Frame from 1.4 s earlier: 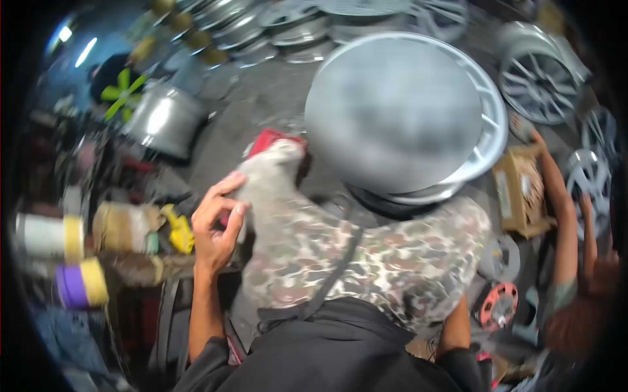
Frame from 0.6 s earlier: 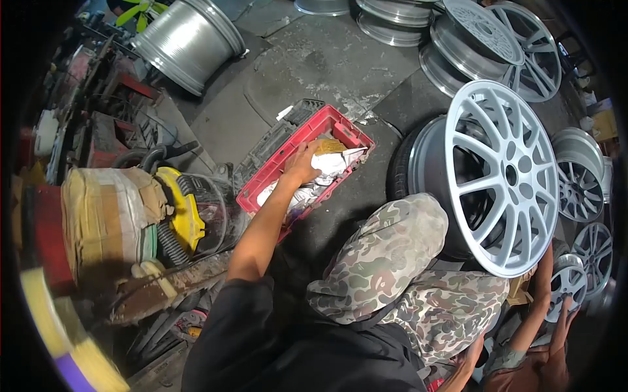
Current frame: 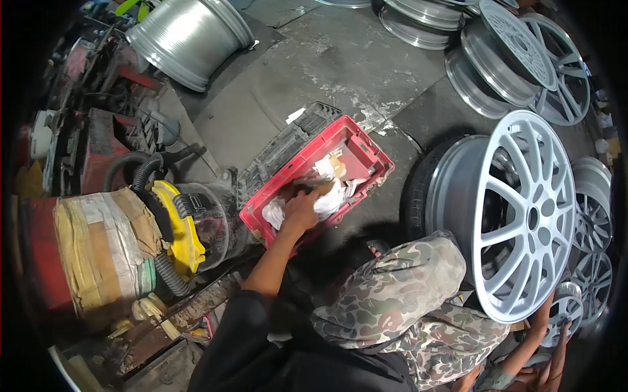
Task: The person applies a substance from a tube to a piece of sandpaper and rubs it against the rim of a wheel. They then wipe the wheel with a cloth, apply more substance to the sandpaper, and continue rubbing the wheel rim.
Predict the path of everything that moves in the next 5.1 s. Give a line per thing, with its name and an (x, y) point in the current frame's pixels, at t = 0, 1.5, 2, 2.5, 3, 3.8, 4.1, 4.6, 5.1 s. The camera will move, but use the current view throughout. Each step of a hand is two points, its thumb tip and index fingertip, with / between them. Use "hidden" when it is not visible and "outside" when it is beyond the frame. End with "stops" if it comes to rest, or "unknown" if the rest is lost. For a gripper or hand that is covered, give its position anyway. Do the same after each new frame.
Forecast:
small metal putty blade: hidden (349, 174) (473, 371) hidden hidden hidden hidden hidden outside
yellow sandpaper piece: hidden hidden hidden (481, 330) (481, 330) (481, 330) (478, 333) (492, 361) outside
crumpled white rag: (312, 201) (335, 219) hidden hidden hidden hidden hidden hidden hidden
left hand: (313, 214)/(317, 194) (333, 160)/(335, 162) (483, 345)/(478, 345) (369, 210)/(370, 214) (361, 228)/(361, 230) (354, 224)/(354, 225) (354, 221)/(353, 223) (496, 262)/(473, 266) (493, 382)/(494, 374)
right hand: (550, 283)/(546, 275) (496, 352)/(489, 360) (477, 371)/(482, 360) (484, 358)/(485, 356) (473, 334)/(476, 337) (476, 328)/(480, 329) (478, 334)/(480, 334) (489, 363)/(488, 363) outside

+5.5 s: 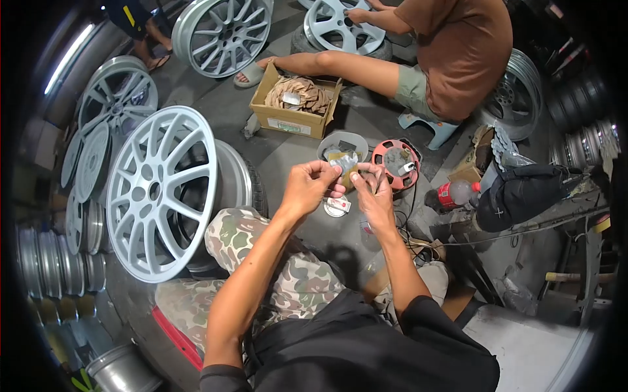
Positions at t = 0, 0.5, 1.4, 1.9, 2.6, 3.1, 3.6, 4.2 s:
yellow sandpaper piece: (348, 178) (373, 198) hidden hidden hidden hidden hidden hidden
grey-beige rag: (432, 279) (432, 279) (432, 279) (423, 288) (393, 322) (371, 307) (314, 267) hidden
left hand: (339, 167)/(339, 177) (341, 150)/(331, 145) (271, 220)/(267, 213) (277, 216)/(271, 210) (278, 211)/(271, 206) (401, 324)/(380, 298) (278, 191)/(271, 176) (238, 151)/(233, 147)
right hand: (354, 176)/(359, 168) (376, 201)/(377, 199) (385, 310)/(390, 296) (436, 295)/(437, 292) (363, 355)/(364, 360) (379, 322)/(381, 323) (370, 247)/(377, 246) (282, 102)/(287, 99)

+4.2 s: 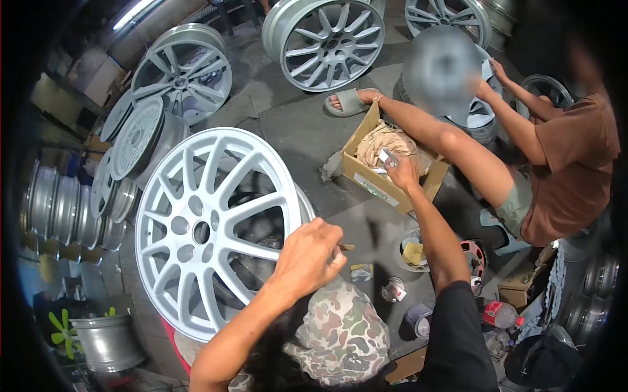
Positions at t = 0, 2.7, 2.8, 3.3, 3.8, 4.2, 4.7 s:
large tan cloth: (386, 149) (485, 237) (391, 266) (355, 216) (361, 233) (357, 244) (357, 244)

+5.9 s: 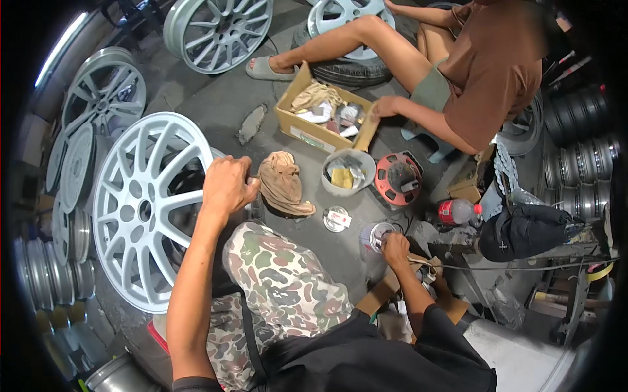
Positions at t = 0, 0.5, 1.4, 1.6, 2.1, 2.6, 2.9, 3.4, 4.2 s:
small metal putty blade: (399, 237) (394, 239) (393, 249) (392, 248) (381, 237) (357, 242) (351, 243) hidden hidden
yellow sandpaper piece: hidden hidden (357, 219) (356, 219) (355, 220) (340, 203) (298, 206) (146, 341) (254, 354)
white tube with red label: (338, 219) (338, 219) (338, 219) (338, 219) (338, 219) (338, 219) (338, 219) (333, 211) (241, 316)
left hand: (252, 179)/(242, 176) (254, 176)/(246, 171) (350, 214)/(347, 214) (351, 214)/(349, 214) (350, 216)/(350, 214) (328, 209)/(329, 206) (283, 208)/(287, 202) (136, 344)/(140, 340) (239, 354)/(244, 348)
right hand: (385, 242)/(385, 239) (398, 240)/(398, 240) (393, 240)/(397, 238) (391, 240)/(393, 237) (378, 238)/(381, 234) (360, 247)/(357, 239) (361, 248)/(360, 243) (334, 217)/(343, 209) (256, 330)/(244, 314)

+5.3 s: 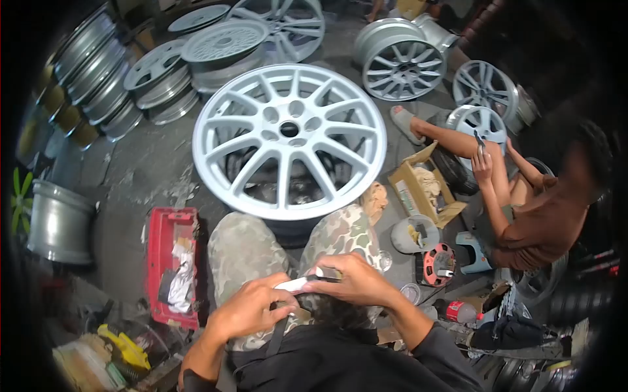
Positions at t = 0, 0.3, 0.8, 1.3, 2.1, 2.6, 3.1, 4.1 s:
small metal putty blade: hidden (342, 263) (285, 258) (291, 256) (313, 267) (328, 274) (372, 268) (402, 263)
yellow sandpaper piece: (291, 310) (275, 313) (263, 294) (263, 288) (264, 278) (289, 318) (332, 323) (317, 244)
white tube with red label: (295, 285) (263, 280) (251, 268) (259, 262) (240, 252) (278, 288) (330, 295) (390, 270)
black tube cap: (316, 278) hidden hidden hidden hidden (303, 279) (355, 295) hidden
left hand: (290, 312)/(293, 306) (266, 315)/(270, 308) (252, 293)/(255, 285) (247, 284)/(248, 276) (253, 277)/(254, 274) (279, 318)/(282, 313) (325, 323)/(330, 318) (307, 238)/(306, 234)
right hand: (311, 286)/(318, 277) (329, 272)/(327, 250) (302, 265)/(306, 253) (294, 279)/(303, 258) (295, 273)/(288, 246) (308, 294)/(296, 269) (349, 305)/(347, 287) (394, 270)/(404, 267)

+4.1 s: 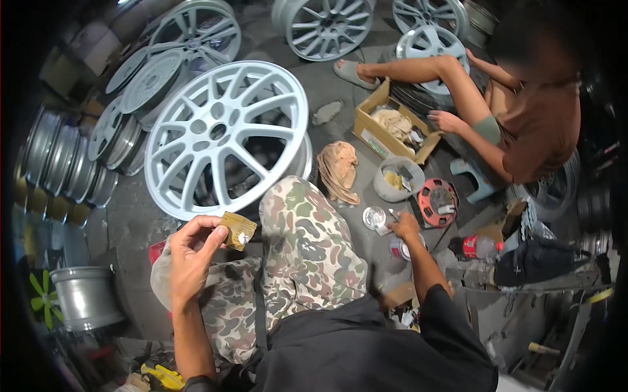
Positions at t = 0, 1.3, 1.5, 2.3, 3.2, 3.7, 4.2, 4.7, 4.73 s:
small metal putty blade: (394, 215) (220, 207) (220, 210) (231, 230) (234, 203) (229, 208) (225, 203) stops
yellow sandpaper piece: (237, 230) (204, 199) (205, 198) (203, 201) (209, 189) (203, 192) (206, 193) (211, 193) (211, 193)
white tube with red label: (385, 225) hidden hidden hidden (331, 225) stops
left hand: (222, 229)/(223, 225) (195, 200)/(201, 193) (195, 199)/(201, 193) (193, 202)/(198, 197) (204, 198)/(204, 198) (200, 200)/(198, 203) (205, 200)/(200, 203) (208, 201)/(205, 203) (209, 201)/(205, 203)
right hand: (386, 225)/(397, 217) (242, 212)/(221, 201) (240, 211)/(221, 201) (246, 226)/(235, 221) (249, 211)/(238, 199) (245, 216)/(232, 203) (244, 213)/(230, 201) stops

